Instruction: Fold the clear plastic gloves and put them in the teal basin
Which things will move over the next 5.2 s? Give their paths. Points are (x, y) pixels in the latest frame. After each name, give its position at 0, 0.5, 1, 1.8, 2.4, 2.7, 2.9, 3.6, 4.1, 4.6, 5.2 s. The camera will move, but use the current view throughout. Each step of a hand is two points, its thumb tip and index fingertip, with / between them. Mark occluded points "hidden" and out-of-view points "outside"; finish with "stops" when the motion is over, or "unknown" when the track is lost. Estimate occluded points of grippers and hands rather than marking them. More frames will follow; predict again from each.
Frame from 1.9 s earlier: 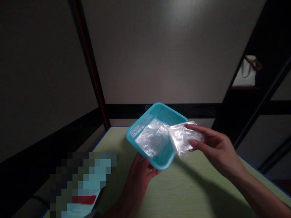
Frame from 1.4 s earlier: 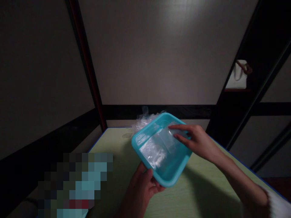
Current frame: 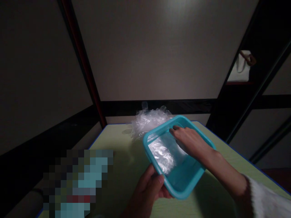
teal plastic basin: (178, 156) (180, 156) (175, 153) (175, 154) (175, 154) (173, 152) (170, 148) (132, 125) (112, 127) (110, 130) (110, 130)
folded clear plastic glove: (176, 148) (175, 148) (169, 149) (168, 150) (168, 150) (167, 148) (163, 146) (136, 129) (116, 129) stops
left hand: (164, 173)/(167, 163) (168, 175)/(169, 163) (160, 167)/(164, 162) (158, 166)/(163, 162) (157, 168)/(163, 163) (160, 165)/(162, 160) (157, 161)/(159, 157) (131, 142)/(129, 144) (117, 137)/(117, 140) (116, 135)/(116, 138) (136, 145)/(133, 147)
right hand: (179, 136)/(173, 137) (175, 142)/(170, 142) (176, 149)/(173, 146) (179, 153)/(176, 155) (179, 152)/(174, 152) (179, 148)/(177, 151) (175, 140)/(174, 142) (177, 124)/(174, 124) (174, 129)/(171, 132) (172, 131)/(170, 134) (161, 142)/(159, 134)

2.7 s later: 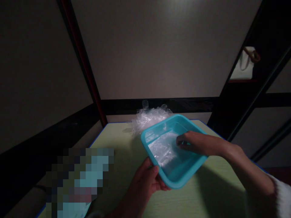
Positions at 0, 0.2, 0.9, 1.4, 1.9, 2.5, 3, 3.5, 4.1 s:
teal plastic basin: (175, 151) (171, 147) (133, 123) (112, 126) (111, 128) stops
folded clear plastic glove: (168, 147) (165, 145) (137, 127) (116, 128) stops
clear plastic glove: hidden hidden hidden hidden hidden hidden (155, 127) (155, 128) (159, 162)
left hand: (162, 164)/(164, 159) (159, 160)/(160, 156) (132, 140)/(130, 143) (117, 135)/(117, 138) (117, 133)/(116, 137) (137, 143)/(134, 146) (150, 155)/(148, 154) (150, 154)/(148, 153) (146, 151)/(146, 148)
right hand: (180, 146)/(178, 150) (177, 138)/(175, 141) (179, 122)/(175, 122) (175, 128)/(172, 131) (174, 130)/(171, 133) (162, 141)/(160, 133) (158, 139)/(154, 128) (168, 138)/(161, 126) (170, 201)/(159, 196)

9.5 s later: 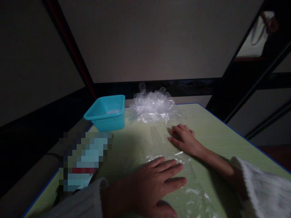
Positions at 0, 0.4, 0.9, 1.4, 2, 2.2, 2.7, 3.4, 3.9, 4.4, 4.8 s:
left hand: outside/(189, 183) outside/(188, 183) outside/(189, 183) outside/(188, 183) outside/(189, 183) (178, 217)/(188, 182) (166, 169)/(168, 150) (159, 157)/(157, 139) (159, 157)/(157, 139) (156, 154)/(155, 137) (157, 150)/(158, 136)
right hand: (170, 137)/(171, 137) (169, 134)/(172, 134) (175, 128)/(179, 120) (166, 149)/(158, 150) (158, 160)/(146, 146) (156, 149)/(147, 136) (165, 132)/(158, 128) (159, 145)/(154, 132) (171, 141)/(164, 128) (181, 132)/(178, 120) (164, 147)/(158, 133)

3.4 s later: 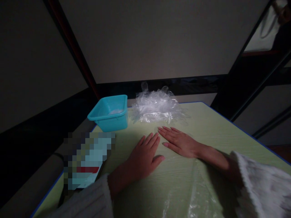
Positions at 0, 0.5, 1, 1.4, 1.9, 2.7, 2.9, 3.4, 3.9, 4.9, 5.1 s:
clear plastic glove: (176, 171) (174, 172) (174, 172) (173, 170) (172, 171) (171, 169) (172, 169) (172, 168) (173, 168) (170, 161) (168, 154)
left hand: (163, 157)/(161, 139) (162, 157)/(160, 139) (160, 154)/(158, 136) (161, 150)/(162, 136) (159, 151)/(159, 138) (150, 143)/(149, 132) (151, 142)/(152, 131) (157, 149)/(161, 144) (162, 163)/(168, 149) unknown
right hand: (163, 145)/(157, 132) (175, 140)/(168, 128) (185, 131)/(182, 119) (168, 147)/(162, 133) (164, 160)/(159, 138) (176, 143)/(173, 128) (174, 153)/(165, 142) (181, 205)/(184, 207) (180, 205)/(177, 209) (192, 155)/(187, 153) (190, 134)/(187, 133)

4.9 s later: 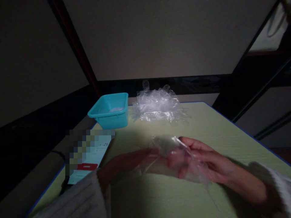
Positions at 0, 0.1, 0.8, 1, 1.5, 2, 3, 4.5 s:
clear plastic glove: (170, 160) (169, 154) (166, 147) (165, 146) (165, 145) (164, 144) (163, 143) (162, 146)
right hand: (193, 156)/(188, 153) (192, 133)/(188, 132) (188, 121)/(188, 123) (185, 127)/(188, 120) (183, 129)/(185, 123) (183, 129)/(184, 124) (185, 128)/(183, 124) (181, 135)/(174, 129)

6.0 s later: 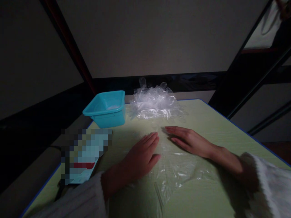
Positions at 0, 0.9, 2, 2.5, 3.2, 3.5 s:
left hand: (158, 155)/(161, 139) (161, 154)/(162, 139) (152, 148)/(158, 138) (151, 144)/(156, 146) (153, 145)/(156, 149) (157, 152)/(161, 142)
right hand: (171, 139)/(163, 131) (169, 133)/(163, 129) (174, 142)/(166, 140) (181, 137)/(179, 134) (192, 128)/(190, 132) (172, 152)/(162, 133)

